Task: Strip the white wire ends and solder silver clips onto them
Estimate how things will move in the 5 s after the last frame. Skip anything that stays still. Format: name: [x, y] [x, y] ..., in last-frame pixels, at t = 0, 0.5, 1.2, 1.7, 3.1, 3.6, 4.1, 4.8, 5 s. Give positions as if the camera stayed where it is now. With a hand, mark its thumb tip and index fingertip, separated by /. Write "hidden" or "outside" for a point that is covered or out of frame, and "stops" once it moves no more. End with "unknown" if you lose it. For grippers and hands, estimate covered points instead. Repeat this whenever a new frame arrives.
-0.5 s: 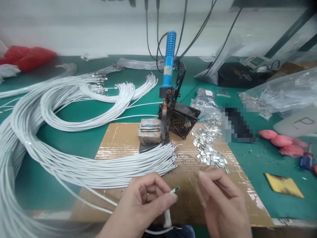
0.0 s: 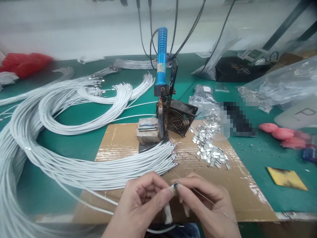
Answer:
thin solder wire: [208, 200] [209, 208] [213, 202] [214, 204] hidden hidden hidden [204, 197] [205, 210]
left hand: [177, 184]/[170, 201] [177, 184]/[170, 201] [169, 189]/[176, 198] [170, 191]/[178, 199] unknown
right hand: [176, 186]/[173, 187] [179, 183]/[175, 195] [180, 186]/[180, 196] [183, 191]/[180, 200] unknown

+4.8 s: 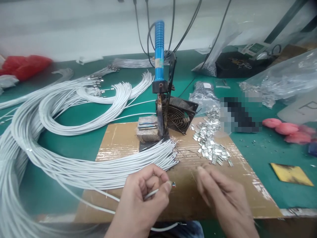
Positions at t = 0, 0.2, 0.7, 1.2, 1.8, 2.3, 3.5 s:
white cable: [108, 195] [109, 195] [108, 194] [103, 193] [105, 190] [105, 191] [108, 186]
thin solder wire: [206, 195] [206, 208] [276, 208] [244, 187] [197, 190] [199, 194] [199, 182]
silver clip: hidden hidden hidden [214, 158] [169, 179] [171, 184] [170, 173]
left hand: [173, 179]/[166, 189] [176, 181]/[168, 192] [171, 178]/[165, 185] [168, 171]/[163, 177] [169, 176]/[163, 182] [171, 180]/[165, 187] [170, 173]/[164, 178]
right hand: [204, 166]/[208, 196] [179, 173]/[188, 208] [221, 163]/[221, 171] [218, 160]/[218, 163] [171, 178]/[163, 171] [176, 176]/[173, 163] [171, 168]/[169, 169]

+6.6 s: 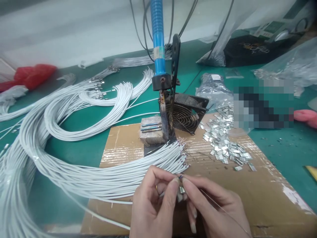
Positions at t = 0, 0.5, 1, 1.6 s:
thin solder wire: [215, 203] [221, 205] [226, 207] [225, 197]
silver clip: [181, 189] [185, 189] [187, 186] [184, 179]
left hand: [187, 177]/[177, 188] [182, 176]/[180, 186] [186, 176]/[175, 184] [180, 179]/[174, 185]

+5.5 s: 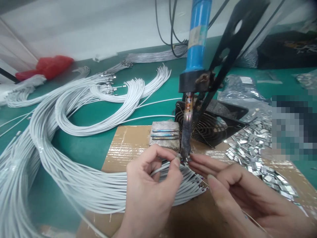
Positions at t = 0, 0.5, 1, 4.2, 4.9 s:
left hand: [180, 161]/[180, 165] [179, 161]/[179, 165] [177, 161]/[177, 166] [180, 162]/[178, 169] [181, 165]/[179, 172]

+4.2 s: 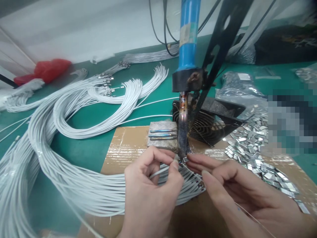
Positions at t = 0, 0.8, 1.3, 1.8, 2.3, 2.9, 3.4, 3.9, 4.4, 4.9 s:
white cable: [115, 210] [115, 211] [115, 211] [114, 212] [114, 212] [114, 215] [114, 216] [113, 217] [114, 219] [113, 220]

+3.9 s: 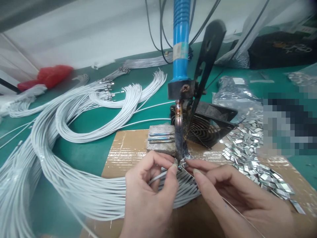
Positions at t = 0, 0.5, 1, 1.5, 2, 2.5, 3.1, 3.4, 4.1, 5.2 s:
white cable: [115, 217] [115, 218] [114, 220] [113, 221] outside outside outside stops
thin solder wire: [224, 200] [223, 200] [224, 201] [223, 201] [244, 218] outside outside outside outside outside
silver clip: [182, 164] [182, 165] [182, 164] [182, 165] [186, 181] hidden hidden hidden hidden hidden
white cable: hidden hidden hidden hidden hidden hidden hidden [104, 222] hidden outside
left hand: [175, 164]/[174, 174] [175, 165]/[174, 174] [174, 166]/[174, 174] [174, 167]/[174, 175] [178, 181]/[176, 193] outside [135, 230]/[150, 219] [141, 231]/[151, 218] unknown
right hand: [193, 170]/[202, 191] [193, 171]/[203, 193] [193, 172]/[200, 190] [194, 174]/[201, 192] [205, 184]/[210, 195] outside/[300, 222] outside/[283, 218] outside/[284, 224] outside outside

